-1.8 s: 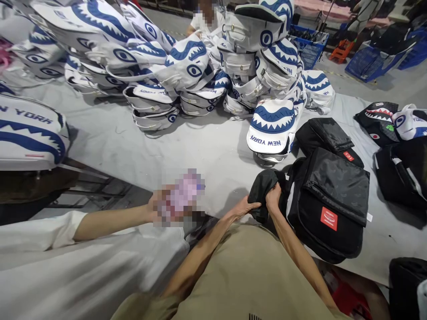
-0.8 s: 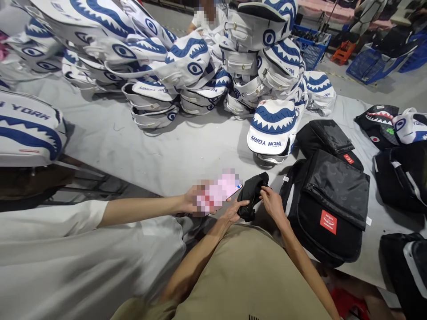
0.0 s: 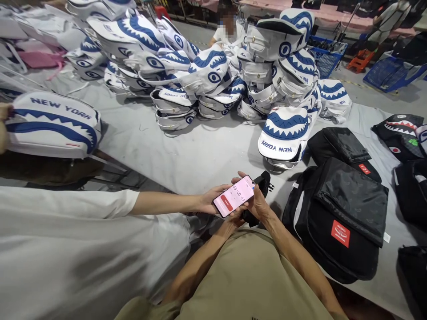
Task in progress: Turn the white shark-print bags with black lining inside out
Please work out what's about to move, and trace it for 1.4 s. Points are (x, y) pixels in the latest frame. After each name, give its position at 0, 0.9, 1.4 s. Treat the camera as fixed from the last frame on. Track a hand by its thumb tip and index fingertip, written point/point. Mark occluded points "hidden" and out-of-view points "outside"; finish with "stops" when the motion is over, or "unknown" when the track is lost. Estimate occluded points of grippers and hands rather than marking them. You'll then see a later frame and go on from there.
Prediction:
smartphone: (234, 196) (275, 194) hidden
left hand: (234, 185)/(243, 198) (256, 204)/(256, 200) (256, 200)/(257, 193)
right hand: (257, 184)/(238, 175) (295, 181)/(283, 181) (282, 187)/(282, 184)

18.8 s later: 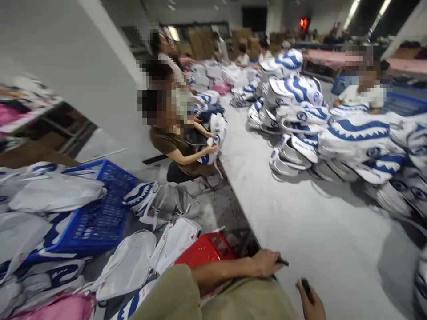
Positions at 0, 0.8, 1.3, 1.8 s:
left hand: (282, 266)/(277, 261) (283, 273)/(281, 269) (284, 277)/(281, 273) (282, 284)/(281, 280)
right hand: (290, 268)/(288, 268) (291, 285)/(287, 287) (288, 285)/(285, 291) (285, 289)/(285, 287)

